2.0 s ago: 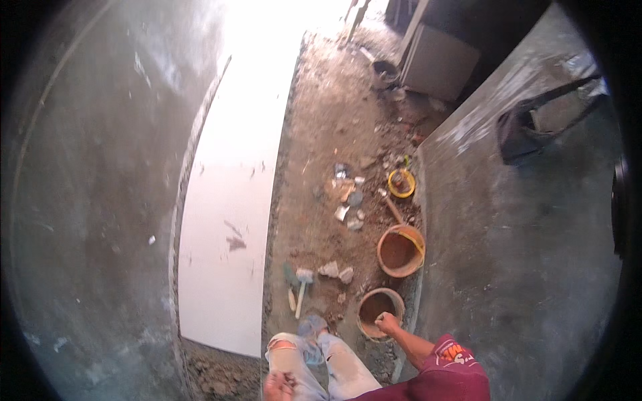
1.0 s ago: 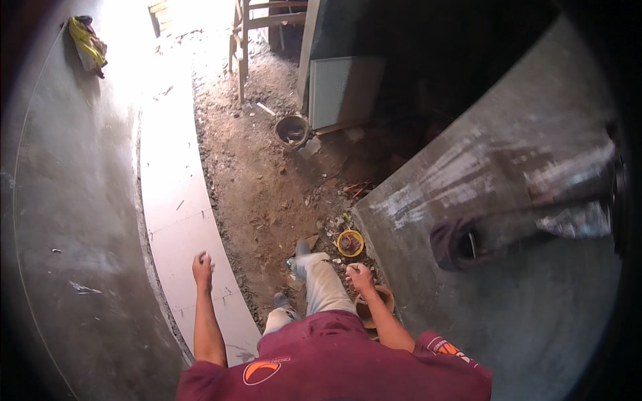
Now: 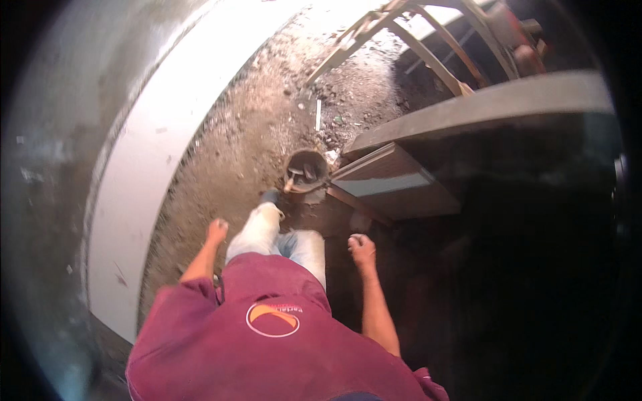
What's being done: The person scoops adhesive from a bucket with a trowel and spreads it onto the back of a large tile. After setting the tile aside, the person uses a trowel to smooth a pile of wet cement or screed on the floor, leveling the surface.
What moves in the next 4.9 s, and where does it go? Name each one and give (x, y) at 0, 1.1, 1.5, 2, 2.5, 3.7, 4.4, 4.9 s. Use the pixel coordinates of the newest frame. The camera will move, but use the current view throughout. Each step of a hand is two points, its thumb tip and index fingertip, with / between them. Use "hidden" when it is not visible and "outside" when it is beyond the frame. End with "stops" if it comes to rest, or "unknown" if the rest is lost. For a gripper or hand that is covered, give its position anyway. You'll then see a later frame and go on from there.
wooden-handled bucket trowel: (291, 181) (291, 166) (294, 174) (296, 182) (304, 182) (305, 185) (312, 179) (303, 179)
flat rectangular finishing trowel: (303, 172) (319, 173) (326, 173) (333, 182) (340, 175) (326, 173) (330, 170) (320, 177)
left hand: (226, 224)/(224, 223) (289, 165)/(283, 166) (295, 172)/(288, 172) (298, 181)/(293, 191) (304, 190)/(298, 189) (308, 187)/(304, 193) (307, 193)/(309, 191) (311, 203)/(300, 193)
right hand: (351, 240)/(351, 238) (305, 176)/(306, 165) (328, 174)/(325, 170) (337, 178)/(331, 174) (342, 172)/(338, 170) (329, 167)/(325, 166) (334, 166)/(327, 162) (320, 175)/(315, 174)

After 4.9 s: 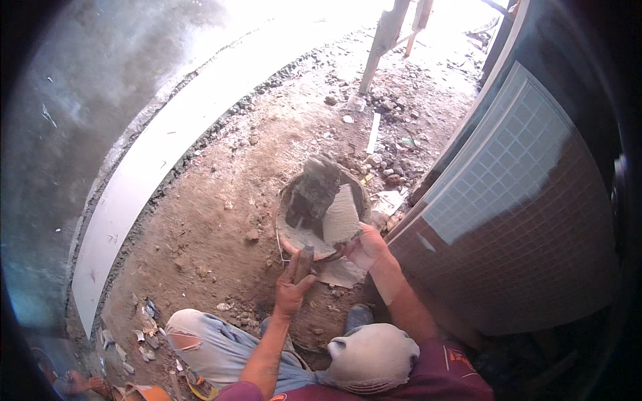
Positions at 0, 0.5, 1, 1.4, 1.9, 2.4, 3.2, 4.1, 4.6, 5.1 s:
wooden-handled bucket trowel: (310, 221) (308, 238) (296, 212) (288, 198) stops
flat rectangular finishing trowel: (342, 216) (360, 209) (526, 293) (587, 280) (592, 296) (541, 193) (517, 153) (564, 297) (586, 288) (594, 308)
left hand: (316, 279)/(301, 252) (312, 284)/(298, 267) (277, 197)/(272, 184) (435, 164)/(436, 144) (450, 169)/(447, 167) (446, 174)/(447, 165) (386, 123)/(393, 108) (393, 149)/(395, 147) (406, 165)/(408, 153) (389, 167)/(389, 151)
right hand: (350, 217)/(338, 215) (371, 211)/(353, 202) (524, 303)/(524, 280) (581, 274)/(584, 282) (585, 299)/(588, 298) (530, 203)/(551, 196) (495, 177)/(510, 178) (557, 293)/(560, 297) (578, 299)/(580, 294) (587, 310)/(591, 315)

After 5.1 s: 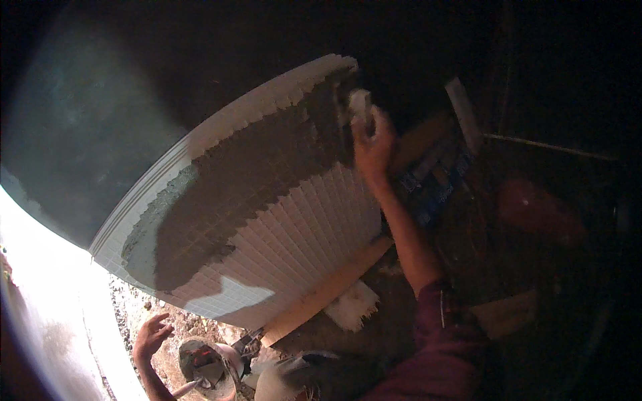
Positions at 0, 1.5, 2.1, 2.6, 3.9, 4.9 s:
flat rectangular finishing trowel: (354, 108) (351, 109) (148, 277) (122, 265) (140, 268) (210, 197)
left hand: (171, 328)/(166, 316) (158, 356)/(150, 341) (141, 335)/(134, 312) (129, 343)/(120, 321) (140, 340)/(130, 317) (192, 392)/(184, 391)
right hand: (350, 124)/(365, 110) (344, 120)/(354, 103) (176, 276)/(156, 266) (146, 259)/(125, 257) (162, 254)/(141, 251) (218, 221)/(229, 201)

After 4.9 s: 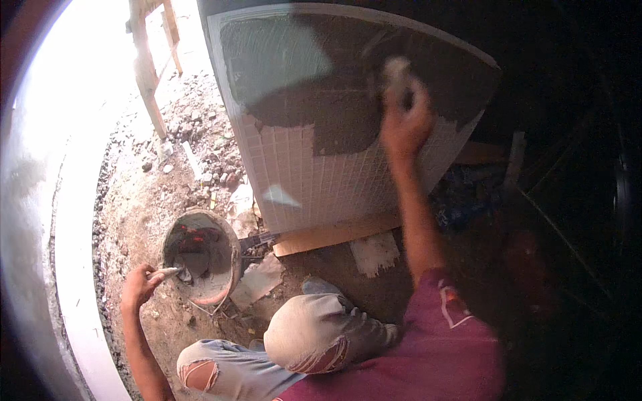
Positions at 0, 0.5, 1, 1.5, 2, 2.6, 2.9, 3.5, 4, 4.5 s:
wooden-handled bucket trowel: (177, 272) (185, 273) (175, 268) (185, 272) (190, 274) (187, 277) (189, 281) (197, 280) (180, 247) (208, 277)
flat rectangular finishing trowel: (392, 68) (298, 173) (221, 152) (264, 193) (280, 158) (274, 113) (301, 143) (270, 221) (239, 248) (240, 250)
left hand: (163, 280)/(152, 275) (183, 280)/(173, 275) (171, 274)/(163, 273) (182, 284)/(171, 281) (183, 284)/(174, 282) (183, 284)/(174, 281) (184, 290)/(175, 286) (194, 291)/(188, 285) (179, 268)/(176, 265) (200, 300)/(197, 293)
right hand: (387, 89)/(402, 83) (306, 194)/(310, 178) (229, 170)/(239, 158) (287, 200)/(276, 188) (306, 169)/(310, 153) (264, 141)/(279, 124) (294, 163)/(307, 154) (273, 225)/(272, 216) (245, 248)/(239, 241) (245, 249)/(240, 243)

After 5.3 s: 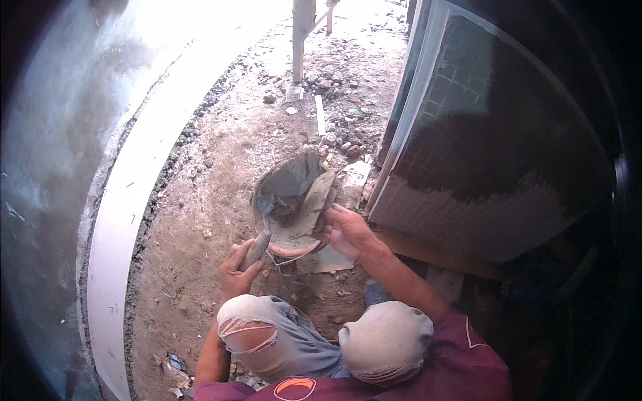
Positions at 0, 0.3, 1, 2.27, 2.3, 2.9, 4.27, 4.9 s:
flat rectangular finishing trowel: (314, 206) (314, 212) (529, 246) (569, 212) (567, 209) (523, 208) (474, 160) (528, 215)
left hand: (262, 264)/(253, 241) (275, 270)/(262, 252) (231, 190)/(229, 174) (281, 138)/(285, 118) (284, 140)/(289, 119) (331, 150)/(339, 132) (288, 154)/(293, 140) (283, 156)/(280, 141)
right hand: (326, 206)/(315, 203) (321, 204)/(304, 200) (526, 255)/(526, 246) (568, 221)/(573, 216) (565, 220)/(571, 215) (518, 218)/(528, 215) (469, 184)/(476, 179) (522, 228)/(527, 223)

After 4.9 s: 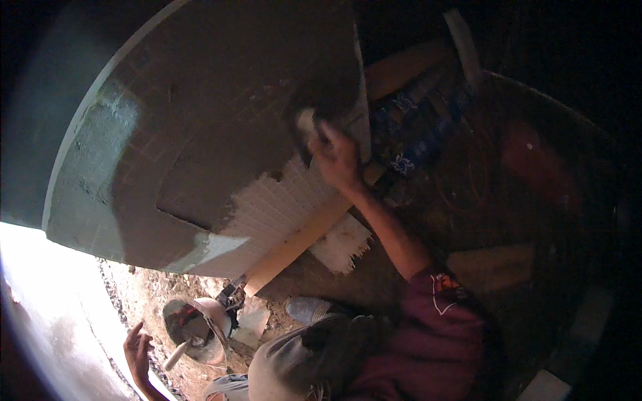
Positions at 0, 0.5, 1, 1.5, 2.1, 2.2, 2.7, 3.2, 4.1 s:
flat rectangular finishing trowel: (305, 122) (350, 69) (369, 40) (328, 152) (349, 45) (345, 48) (368, 173) (367, 175) (367, 179)
left hand: (145, 334)/(139, 324) (150, 326)/(143, 315) (151, 331)/(144, 319) (154, 333)/(147, 322) (155, 334)/(150, 321) (155, 334)/(149, 321) (162, 352)/(156, 341) (170, 362)/(165, 354) (174, 361)/(171, 360)
right hand: (313, 142)/(318, 126) (355, 73)/(353, 67) (378, 53)/(373, 36) (334, 163)/(340, 147) (362, 55)/(359, 47) (371, 44)/(360, 30) (356, 187)/(360, 180) (355, 181)/(358, 170) (356, 183)/(357, 177)

